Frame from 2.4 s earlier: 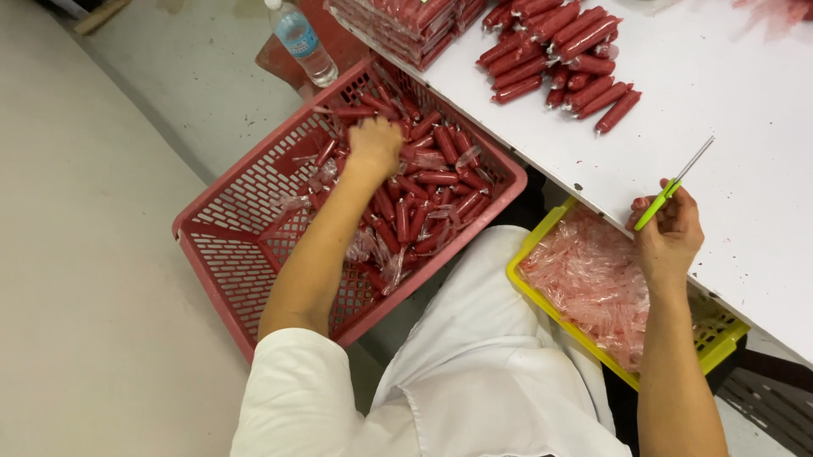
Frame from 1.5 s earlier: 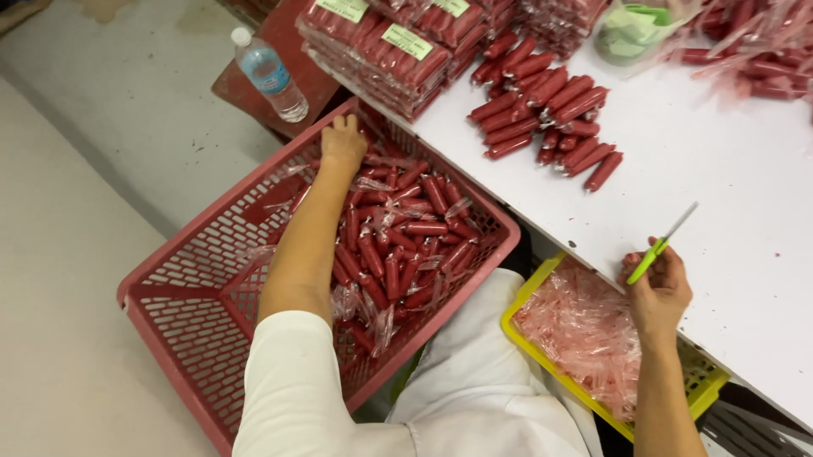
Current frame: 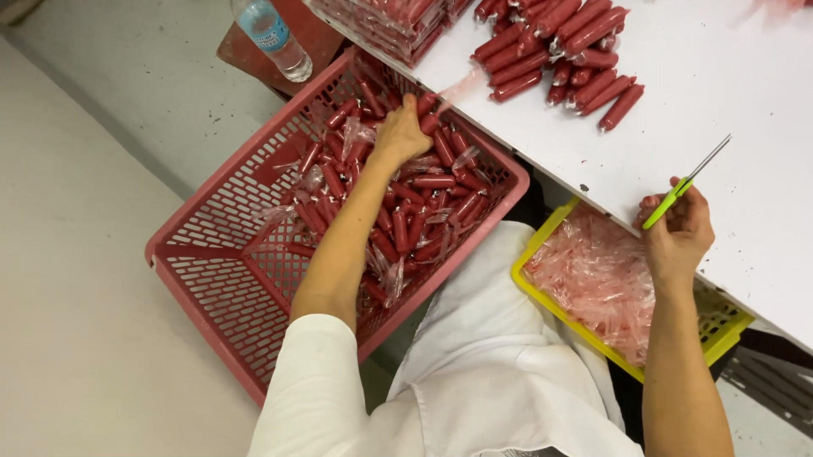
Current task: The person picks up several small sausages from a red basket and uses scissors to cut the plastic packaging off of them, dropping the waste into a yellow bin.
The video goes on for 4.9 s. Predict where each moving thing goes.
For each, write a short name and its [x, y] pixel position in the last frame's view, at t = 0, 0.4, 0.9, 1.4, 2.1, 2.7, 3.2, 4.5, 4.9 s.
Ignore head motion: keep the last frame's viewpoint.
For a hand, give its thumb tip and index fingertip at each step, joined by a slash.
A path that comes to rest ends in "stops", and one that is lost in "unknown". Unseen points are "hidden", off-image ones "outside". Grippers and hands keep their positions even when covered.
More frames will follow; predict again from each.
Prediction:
green-handled scissors: [683, 185] [683, 187] [670, 267] [602, 280] [592, 274] [661, 305] [622, 326] [625, 348] [635, 342]
bunch of small red sausages: [424, 117] [454, 159] [426, 153] [577, 266] [559, 249] [618, 265] [606, 272] [613, 303] [602, 317]
left hand: [416, 148]/[414, 103] [428, 184]/[451, 152] [432, 167]/[413, 144] [595, 288]/[585, 255] [567, 264]/[572, 241] [637, 296]/[630, 257] [624, 301]/[621, 265] [620, 323]/[631, 300] [609, 337]/[621, 316]
right hand: [655, 198]/[672, 183] [651, 199]/[675, 181] [644, 297]/[665, 261] [595, 296]/[605, 287] [594, 287]/[596, 257] [660, 328]/[680, 290] [613, 350]/[628, 317] [613, 364]/[629, 332] [620, 359]/[637, 327]

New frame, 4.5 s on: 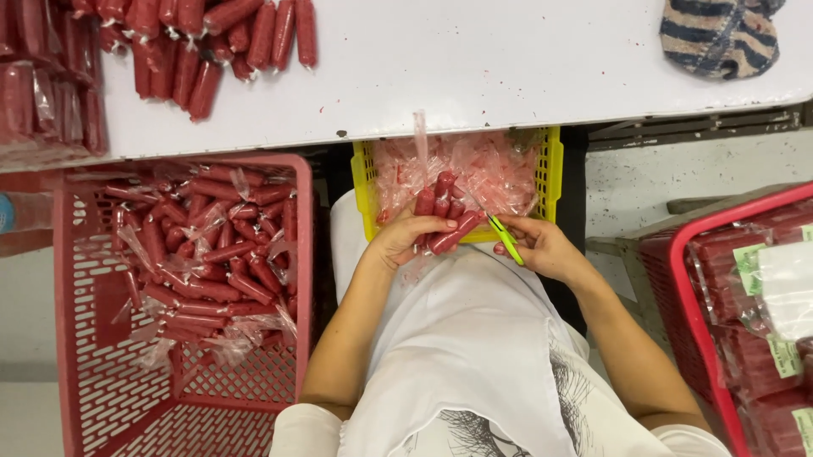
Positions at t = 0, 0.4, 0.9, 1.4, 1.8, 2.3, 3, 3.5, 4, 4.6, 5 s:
green-handled scissors: [498, 230] [499, 220] [491, 224] [505, 217] [487, 223] [469, 236] [473, 212] [474, 225] [462, 228] [465, 231] [469, 230]
bunch of small red sausages: [445, 213] [450, 229] [447, 215] [435, 206] [416, 194] [394, 155] [399, 167] [391, 166] [403, 158] [409, 161] [412, 166]
left hand: [457, 228]/[460, 196] [462, 244]/[466, 212] [459, 232]/[460, 202] [444, 227]/[454, 187] [431, 209]/[429, 172] [405, 162]/[405, 122] [404, 150]/[400, 133] [397, 151]/[391, 135] [409, 164]/[402, 123] [416, 167]/[416, 128] [406, 174]/[418, 129]
right hand: [498, 250]/[492, 213] [497, 243]/[493, 206] [496, 248]/[487, 210] [504, 246]/[504, 209] [485, 252]/[483, 218] [463, 265]/[461, 229] [465, 236]/[458, 211] [472, 251]/[461, 230] [463, 251]/[447, 241] [470, 255]/[450, 240] [462, 260]/[464, 226]

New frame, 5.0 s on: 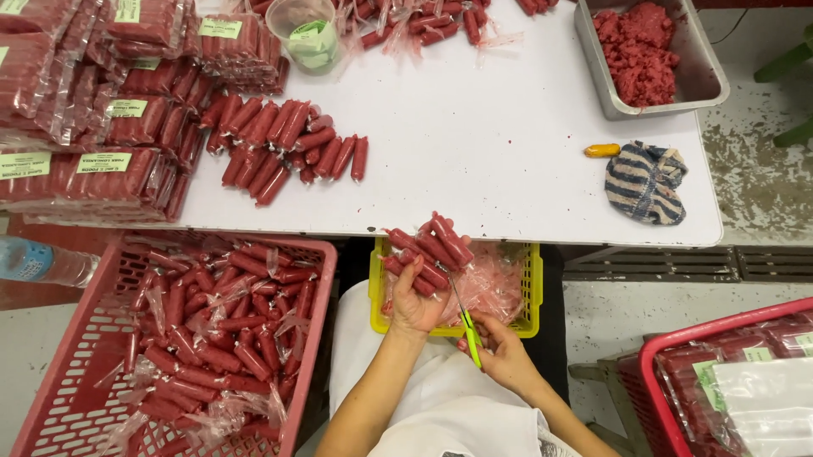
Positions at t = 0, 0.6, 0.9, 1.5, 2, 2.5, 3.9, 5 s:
green-handled scissors: [466, 320] [477, 299] [470, 301] [473, 310] [469, 311] [478, 310] [484, 291] [434, 299]
bunch of small red sausages: [427, 254] [443, 242] [443, 250] [451, 257] [440, 258] [446, 257] [266, 151] [289, 126]
left hand: [422, 258]/[433, 228] [415, 222]/[441, 215] [431, 234]/[440, 227] [433, 249]/[448, 250] [428, 256]/[433, 219] [430, 246]/[437, 242] [297, 147]/[261, 133] [134, 355]/[162, 345]
right hand: [459, 346]/[462, 316] [476, 320]/[480, 287] [461, 321]/[463, 297] [468, 331]/[461, 313] [463, 333]/[457, 313] [470, 332]/[465, 312] [476, 309]/[484, 278] [445, 319]/[438, 295]

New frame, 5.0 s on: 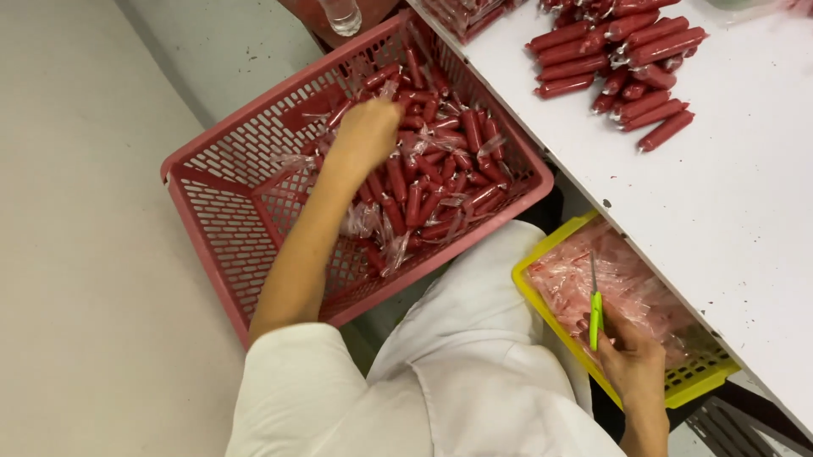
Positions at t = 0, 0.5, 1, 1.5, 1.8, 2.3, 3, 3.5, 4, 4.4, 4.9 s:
green-handled scissors: [596, 305] [759, 262] [762, 242] [767, 233] [764, 232] [761, 227] [759, 221] [773, 236] [621, 375] [603, 367] [596, 379]
bunch of small red sausages: hidden hidden hidden hidden hidden hidden hidden [389, 160] [616, 289] [605, 304] [599, 300]
left hand: [365, 129]/[385, 138] [427, 209]/[408, 162] [383, 221]/[399, 212] [399, 190]/[413, 180] [368, 191]/[391, 165] [404, 208]/[443, 203] [372, 206]/[413, 195] [401, 187]/[395, 150] [646, 313]/[633, 276] [614, 342]/[622, 304] [596, 332]/[612, 304]
right hand: [590, 329]/[601, 305] [731, 257]/[735, 261] [740, 246]/[749, 238] [736, 246]/[761, 233] [734, 243]/[762, 233] [731, 247]/[756, 229] [734, 236]/[756, 218] [744, 249]/[775, 230] [594, 381]/[630, 357] [582, 387]/[606, 363] [581, 387]/[595, 362]

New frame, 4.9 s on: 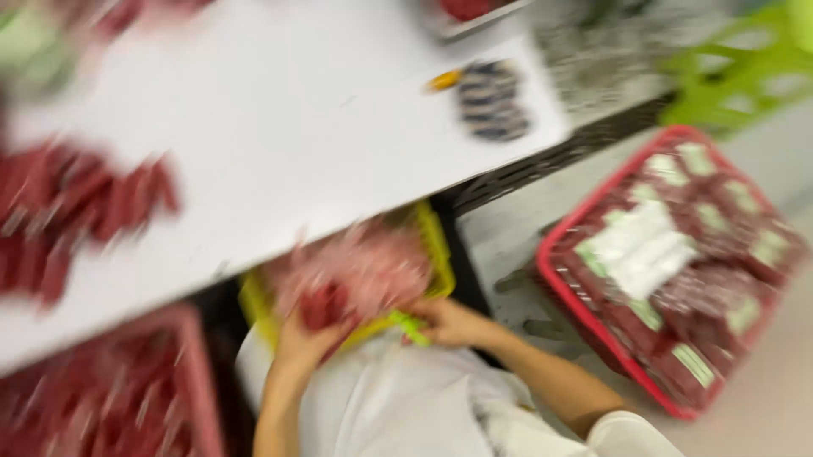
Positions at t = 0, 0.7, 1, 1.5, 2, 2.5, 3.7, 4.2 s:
green-handled scissors: [404, 322] [373, 288] [378, 285] [411, 309] [402, 311] stops
bunch of small red sausages: [324, 306] [339, 306] [351, 306] [333, 288] [328, 310] [338, 308] [347, 310] [361, 314]
left hand: [352, 319]/[334, 292] [355, 317]/[348, 304] [363, 310]/[347, 287] [364, 289]/[335, 271] [346, 328]/[322, 301] [356, 324]/[336, 296] [351, 327]/[342, 295] [361, 332]/[355, 297]
right hand: [405, 342]/[391, 315] [385, 310]/[370, 275] [386, 304]/[376, 275] [423, 337]/[410, 304] [412, 335]/[400, 305] [412, 335]/[399, 306] [420, 343]/[404, 313] [416, 337]/[401, 308]

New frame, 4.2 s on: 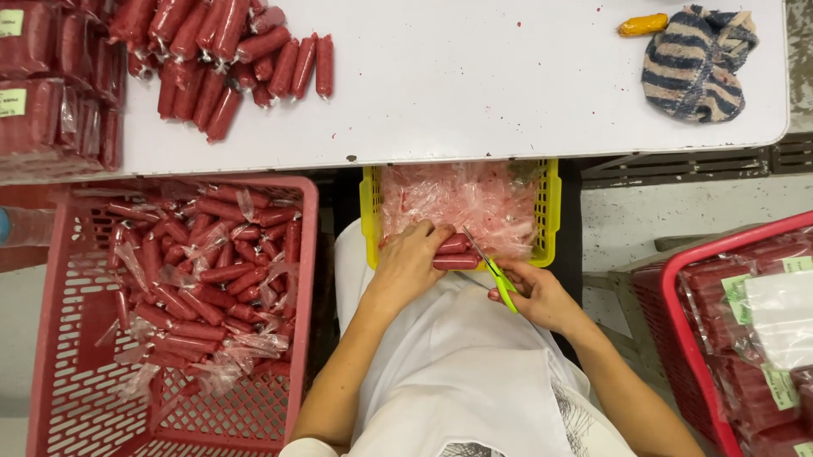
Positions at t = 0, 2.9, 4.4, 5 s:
green-handled scissors: [493, 269] [495, 154] [493, 72] [496, 86]
bunch of small red sausages: [452, 251] [303, 101] [264, 112] [264, 112]
left hand: [446, 268]/[452, 233] [331, 101]/[294, 22] [210, 249]/[207, 242] [210, 295]/[178, 300]
right hand: [494, 295]/[490, 262] [502, 180]/[491, 158] [478, 76]/[499, 62] [491, 100]/[489, 72]

